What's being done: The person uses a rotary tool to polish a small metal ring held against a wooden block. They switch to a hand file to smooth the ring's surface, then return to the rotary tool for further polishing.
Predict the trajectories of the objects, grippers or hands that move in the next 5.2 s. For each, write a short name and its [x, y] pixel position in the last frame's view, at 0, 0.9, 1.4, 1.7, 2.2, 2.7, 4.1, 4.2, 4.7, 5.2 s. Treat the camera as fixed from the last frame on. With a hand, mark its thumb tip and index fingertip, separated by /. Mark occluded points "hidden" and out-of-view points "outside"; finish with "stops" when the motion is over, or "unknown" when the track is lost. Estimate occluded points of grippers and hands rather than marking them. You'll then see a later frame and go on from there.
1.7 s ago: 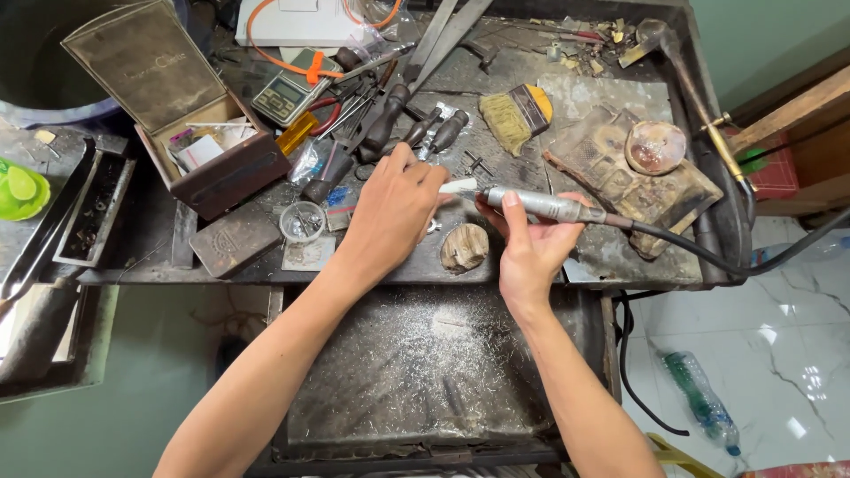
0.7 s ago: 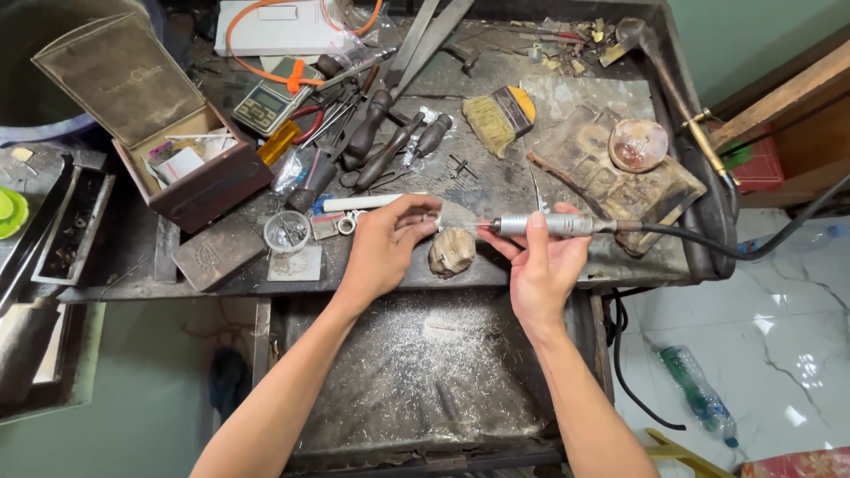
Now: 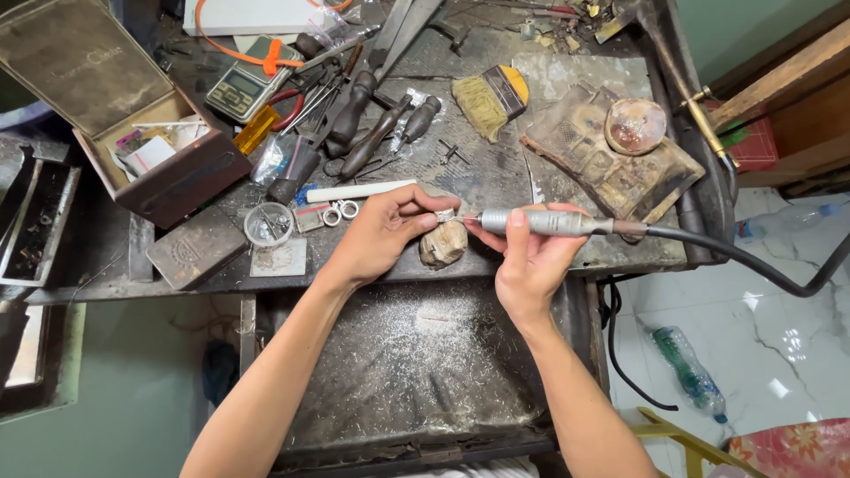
silver rotary tool handpiece: [537, 222] [528, 202] [500, 205] [491, 206] stops
jeweler's saw with wooden handle: [402, 102] [402, 102] [402, 102] [402, 102] [397, 103] [392, 88] [447, 233] stops
left hand: [437, 220]/[449, 205] [442, 221]/[451, 200] [439, 215]/[443, 206] [436, 213]/[440, 209] [435, 214]/[438, 208] [436, 214]/[440, 211] [427, 217]/[427, 220] stops
right hand: [519, 212]/[549, 205] [518, 200]/[528, 198] [530, 224]/[510, 219] [493, 226]/[505, 182] [389, 105]/[410, 94] [385, 101]/[411, 75] [443, 295]/[440, 311] [443, 294]/[442, 317] [444, 296]/[443, 316] [444, 295]/[443, 305]

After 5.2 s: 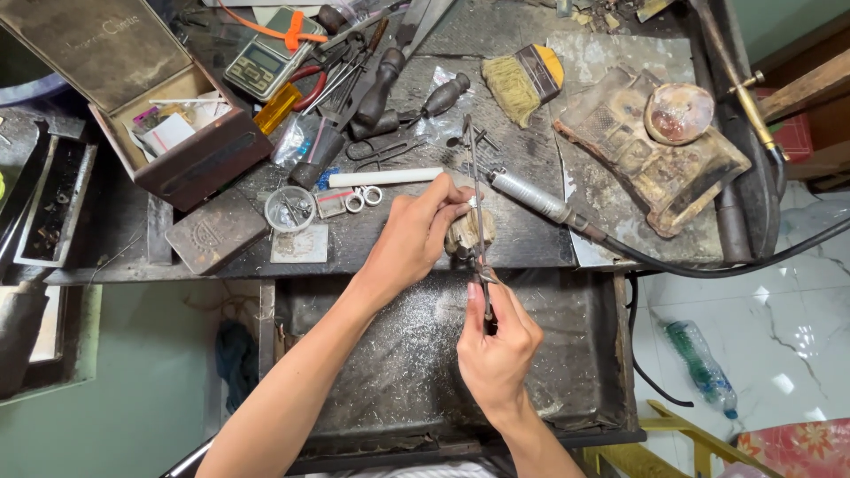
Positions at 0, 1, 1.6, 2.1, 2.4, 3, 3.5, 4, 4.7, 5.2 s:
jeweler's saw with wooden handle: [479, 226] [471, 240] [469, 254] [514, 255] [518, 242] [492, 231] [482, 235] [479, 236] stops
left hand: [456, 205]/[456, 209] [454, 204]/[449, 211] [449, 202]/[450, 211] [456, 205]/[458, 208] [469, 207]/[480, 175] [471, 214]/[461, 209] [466, 211]/[453, 213] stops
right hand: [474, 288]/[473, 298] [470, 294]/[481, 263] [470, 315]/[483, 283] [490, 322]/[502, 297] [499, 303]/[510, 276] [482, 291]/[491, 263] [478, 290]/[485, 265] stops

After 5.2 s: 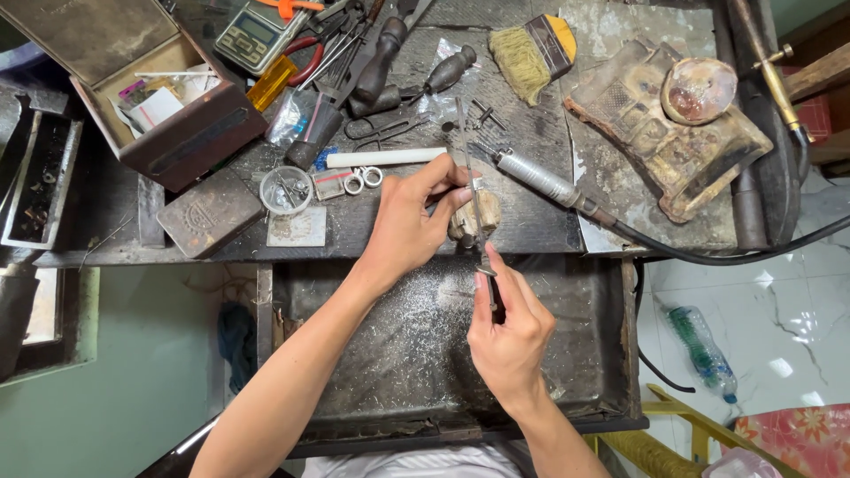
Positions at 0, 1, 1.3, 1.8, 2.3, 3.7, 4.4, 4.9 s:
small silver ring: [478, 183] [476, 184] [475, 184] [474, 184] [472, 185] [472, 184] [463, 175] [489, 185]
jeweler's saw with wooden handle: [478, 216] [469, 228] [476, 242] [477, 244] [477, 243] [520, 96] [521, 103] [521, 103]
small graver with dark handle: [448, 70] [448, 70] [448, 70] [448, 70] [448, 70] [448, 70] [457, 61] [543, 202]
left hand: [467, 192]/[458, 195] [462, 190]/[452, 195] [458, 193]/[449, 196] [462, 190]/[453, 197] [461, 191]/[451, 197] [470, 191]/[468, 182] [472, 190]/[472, 165] [481, 189]/[484, 179]
right hand: [478, 279]/[489, 248] [484, 289]/[491, 258] [486, 303]/[493, 272] [487, 304]/[494, 272] [483, 306]/[494, 276] [546, 113]/[559, 85] [456, 75]/[451, 40] [528, 209]/[510, 189]

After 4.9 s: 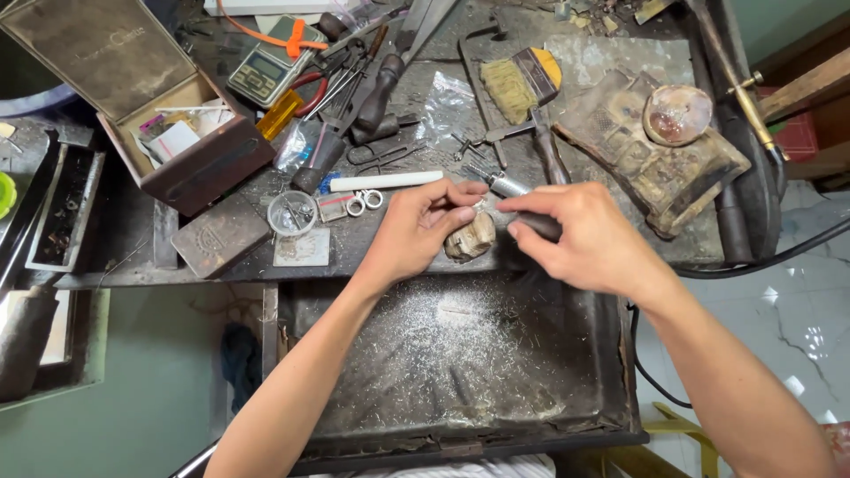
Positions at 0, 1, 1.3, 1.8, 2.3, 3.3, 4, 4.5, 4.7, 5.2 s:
small graver with dark handle: [531, 222] [523, 221] [520, 220] [517, 221] [514, 220] hidden [513, 219] [512, 219] [510, 221] hidden
right hand: [518, 228]/[500, 210] [507, 220]/[494, 211] [502, 221]/[493, 211] [502, 220]/[495, 212] [504, 219]/[505, 217] [500, 215]/[521, 225] [498, 213]/[514, 226] [497, 214]/[511, 224] [498, 213]/[516, 224] [500, 217]/[522, 224]

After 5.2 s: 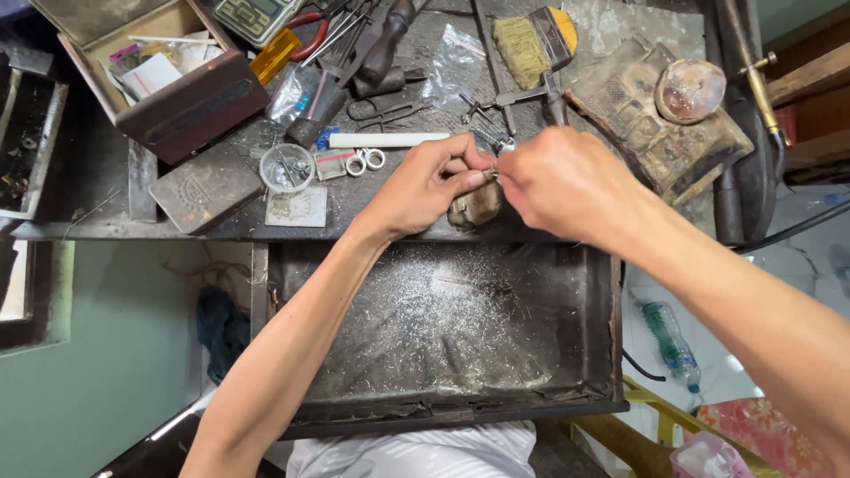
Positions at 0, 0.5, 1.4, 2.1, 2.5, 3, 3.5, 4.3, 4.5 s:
small graver with dark handle: hidden hidden [554, 179] [542, 182] [539, 181] [537, 179] [539, 178] hidden hidden
right hand: [509, 181]/[531, 189] [511, 177]/[529, 185] [519, 179]/[506, 169] [510, 181]/[506, 179] [509, 182]/[511, 185] [512, 179]/[519, 190] [512, 178]/[519, 191] [511, 188]/[525, 188] [512, 189]/[527, 191]

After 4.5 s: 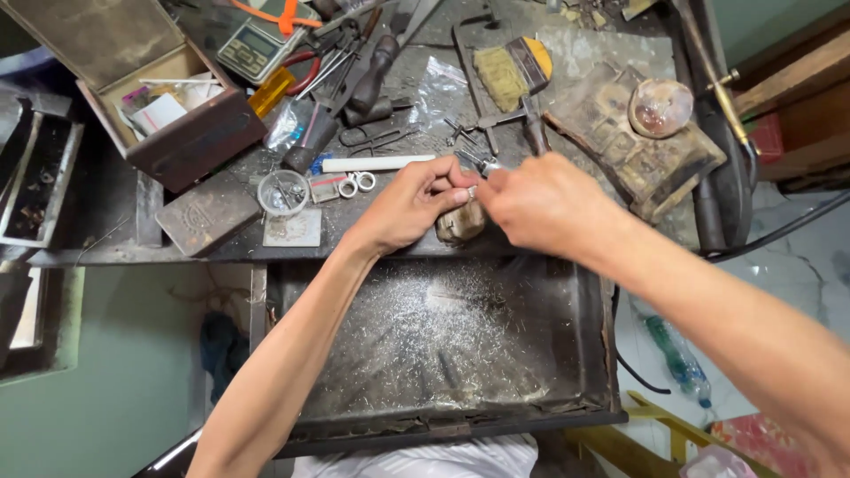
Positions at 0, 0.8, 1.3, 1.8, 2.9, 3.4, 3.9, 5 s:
silver rotary tool handpiece: [490, 167] [490, 167] [490, 167] [490, 167] [490, 167] [490, 167] [490, 167] [575, 232]
small silver ring: [471, 193] [475, 188] [475, 187] [476, 189] [476, 191] [473, 188] [477, 184] [451, 178]
small graver with dark handle: hidden [509, 191] [509, 191] [507, 190] [513, 124] [469, 37] stops
left hand: [470, 193]/[469, 188] [471, 191]/[471, 191] [471, 191]/[471, 189] [472, 192]/[474, 191] [469, 193]/[468, 185] [470, 189]/[466, 187] [469, 187]/[474, 179] [450, 186]/[460, 165]
right hand: [496, 204]/[511, 206] [492, 194]/[518, 208] [493, 194]/[511, 206] [495, 196]/[511, 208] [489, 138]/[484, 130] [480, 140]/[476, 139] unknown

